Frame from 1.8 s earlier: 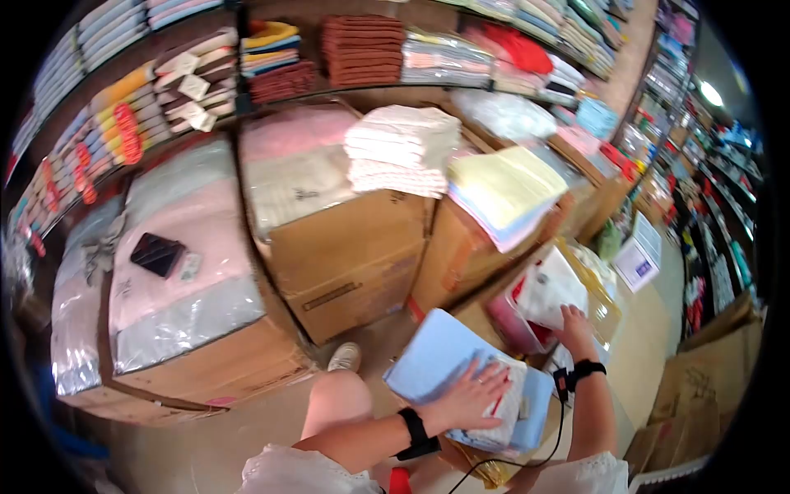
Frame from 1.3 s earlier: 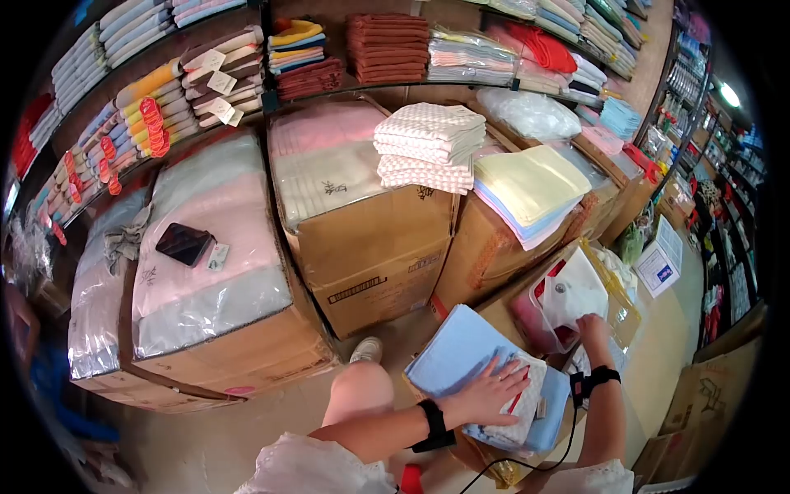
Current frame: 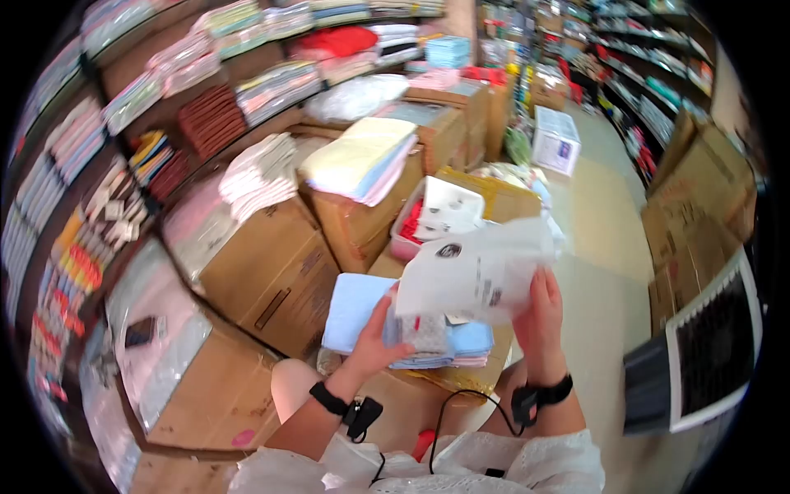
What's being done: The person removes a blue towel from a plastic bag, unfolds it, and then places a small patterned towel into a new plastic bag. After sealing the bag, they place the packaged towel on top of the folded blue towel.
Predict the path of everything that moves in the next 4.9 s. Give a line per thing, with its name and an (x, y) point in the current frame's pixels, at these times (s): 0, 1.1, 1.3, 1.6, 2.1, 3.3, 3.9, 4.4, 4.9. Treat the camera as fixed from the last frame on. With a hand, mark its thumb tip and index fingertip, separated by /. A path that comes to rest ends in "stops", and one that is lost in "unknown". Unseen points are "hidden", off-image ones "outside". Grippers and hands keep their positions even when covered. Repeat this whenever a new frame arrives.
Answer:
frosted plastic bag with black logo: (472, 272) (291, 371) (304, 369) (307, 358) (309, 365) (269, 356) (245, 361) (263, 334) (281, 311)
left hand: (417, 344)/(400, 293) (270, 347)/(285, 339) (271, 343)/(280, 338) (267, 339)/(276, 338) (291, 342)/(284, 342) (298, 375)/(291, 378) (320, 380)/(315, 376) (304, 349)/(276, 324) (336, 342)/(322, 332)
right hand: (533, 272)/(521, 255) (365, 344)/(359, 343) (385, 339)/(382, 339) (402, 327)/(402, 333) (370, 343)/(384, 351) (336, 330)/(332, 319) (309, 353)/(300, 341) (325, 365)/(312, 351) (342, 351)/(333, 335)

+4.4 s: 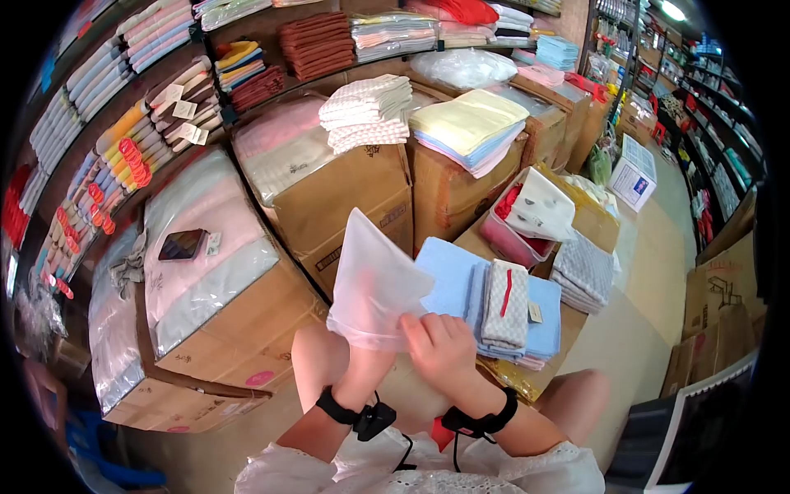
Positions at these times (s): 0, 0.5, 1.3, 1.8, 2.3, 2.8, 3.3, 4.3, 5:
frosted plastic bag with black logo: (374, 284) (391, 261) (429, 306) (417, 312) (426, 296) (412, 280) stops
folded checkered and blue towel bundle with red ribbon: (504, 304) (504, 304) (504, 304) (504, 304) (504, 304) (504, 304) (474, 296) (474, 303) (469, 305)
left hand: (396, 310)/(372, 274) (422, 308)/(409, 293) (409, 318)/(408, 313) (445, 369)/(447, 363) (428, 331)/(431, 326) (413, 311)/(416, 305) (410, 311)/(413, 304) (417, 310)/(418, 305) (418, 310)/(418, 306)
right hand: (419, 333)/(413, 314) (437, 321)/(435, 302) (460, 322)/(464, 297) (420, 340)/(413, 309) (420, 323)/(414, 302) (513, 289)/(528, 286) (500, 287)/(517, 286) (507, 295)/(517, 273) (492, 307)/(505, 294)

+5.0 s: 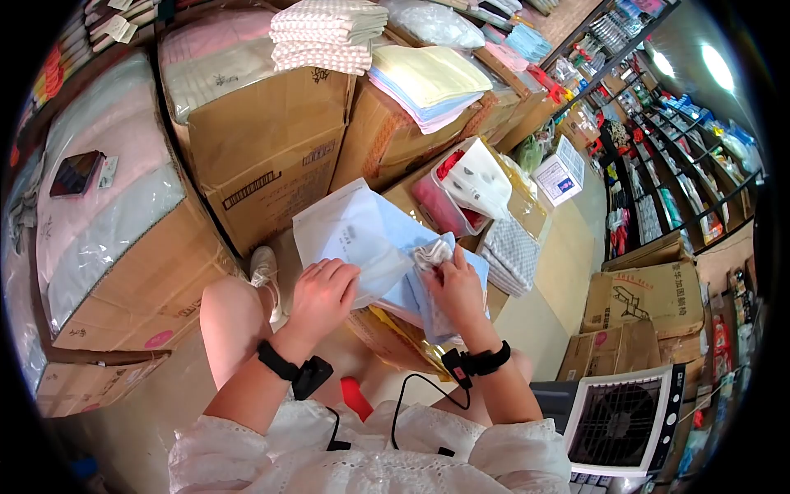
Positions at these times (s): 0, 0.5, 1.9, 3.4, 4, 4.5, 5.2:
frosted plastic bag with black logo: (349, 240) (352, 239) (365, 224) (429, 233) (408, 230) (409, 220) (407, 218)
folded checkered and blue towel bundle with red ribbon: (434, 287) (434, 281) (416, 307) (427, 303) (424, 293) (423, 308) (420, 296)
left hand: (353, 276)/(354, 272) (353, 278)/(354, 274) (383, 253)/(379, 257) (407, 284)/(402, 277) (404, 305)/(399, 303) (414, 253)/(410, 249) (418, 261)/(414, 254)
right hand: (426, 277)/(442, 266) (420, 291)/(446, 263) (407, 313)/(420, 295) (429, 291)/(433, 269) (410, 282)/(423, 266) (417, 294)/(421, 279) (426, 286)/(431, 283)

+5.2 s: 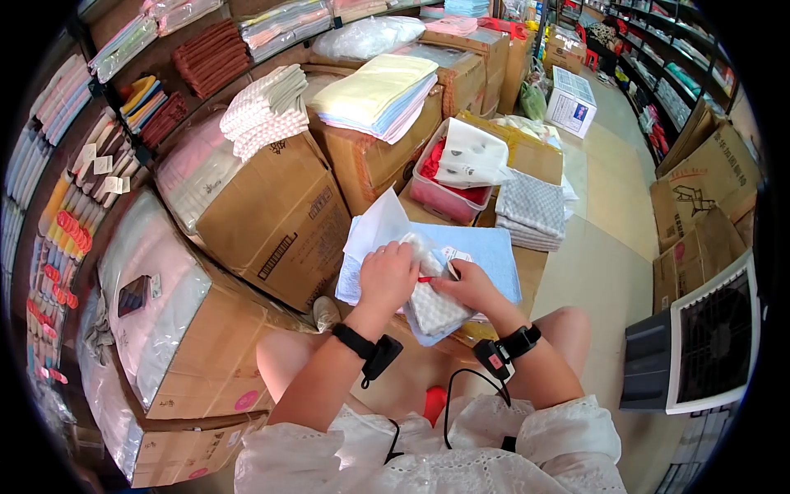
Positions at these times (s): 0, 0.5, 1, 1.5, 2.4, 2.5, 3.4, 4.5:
frosted plastic bag with black logo: (385, 228) (386, 221) (392, 225) (393, 220) (405, 223) (406, 218) (400, 227) (388, 229)
folded checkered and blue towel bundle with red ribbon: (430, 291) (416, 270) (423, 278) (422, 275) (424, 262) (425, 260) (431, 262) (414, 271)
left hand: (413, 261)/(405, 257) (427, 277)/(426, 273) (417, 261)/(411, 261) (420, 250)/(416, 251) (383, 284)/(374, 266) (388, 285)/(381, 269) (396, 291)/(395, 289) (411, 269)/(408, 270)
right hand: (432, 281)/(443, 275) (431, 271)/(442, 259) (438, 269)/(453, 252) (432, 292)/(432, 277) (437, 269)/(435, 257) (440, 266)/(436, 252) (447, 267)/(442, 255) (425, 281)/(433, 260)

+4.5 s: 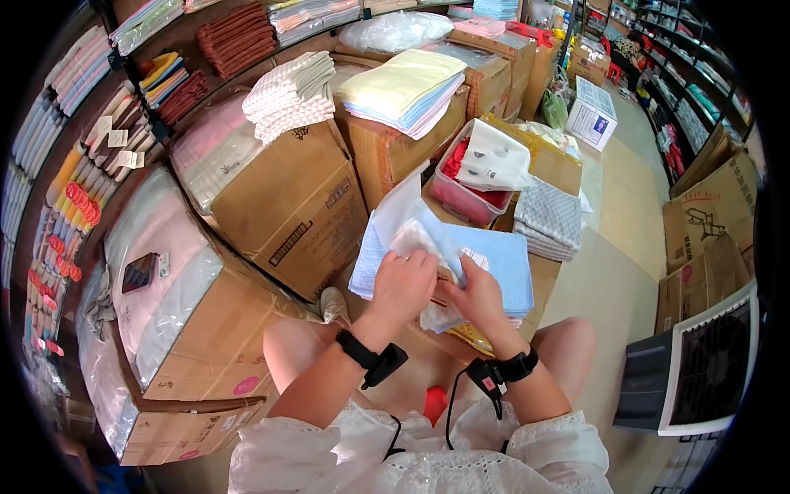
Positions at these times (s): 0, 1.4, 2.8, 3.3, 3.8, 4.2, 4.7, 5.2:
frosted plastic bag with black logo: (410, 225) (438, 224) (414, 237) (403, 243) (391, 227) (405, 224) (413, 222) (398, 232)
folded checkered and blue towel bundle with red ribbon: (432, 269) (453, 260) (416, 251) (404, 253) (395, 239) (411, 232) (419, 230) (403, 238)
left hand: (430, 268)/(428, 268) (424, 284)/(417, 282) (411, 276)/(411, 262) (397, 277)/(398, 263) (395, 272)/(373, 257) (414, 273)/(376, 255) (414, 271)/(383, 245) (398, 266)/(371, 254)
right hand: (442, 281)/(452, 260) (472, 262)/(472, 245) (459, 259)/(463, 246) (447, 265)/(447, 262) (439, 282)/(441, 273) (425, 280)/(425, 273) (429, 279)/(431, 275) (432, 289)/(437, 291)

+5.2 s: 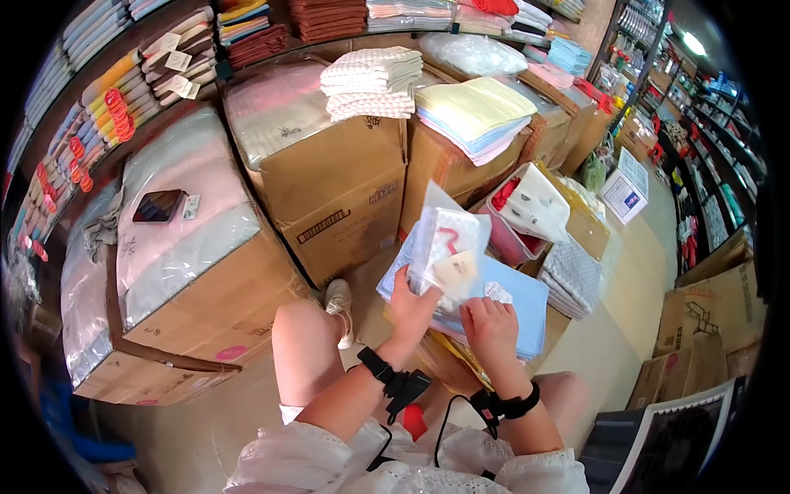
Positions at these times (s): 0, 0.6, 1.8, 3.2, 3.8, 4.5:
frosted plastic bag with black logo: (447, 249) (457, 255) (450, 257) (469, 263) (494, 258) (459, 254)
folded checkered and blue towel bundle with red ribbon: (449, 257) (461, 263) (458, 264) (468, 267) (495, 261) (461, 259)
left hand: (439, 282)/(413, 262) (443, 285)/(436, 279) (450, 309)/(446, 308) (450, 307)/(449, 309) (477, 329)/(475, 329) (484, 294)/(470, 291)
right hand: (467, 312)/(472, 316) (471, 310)/(481, 281) (459, 318)/(477, 295) (486, 305)/(486, 304) (505, 299)/(513, 287) (469, 309)/(492, 283)

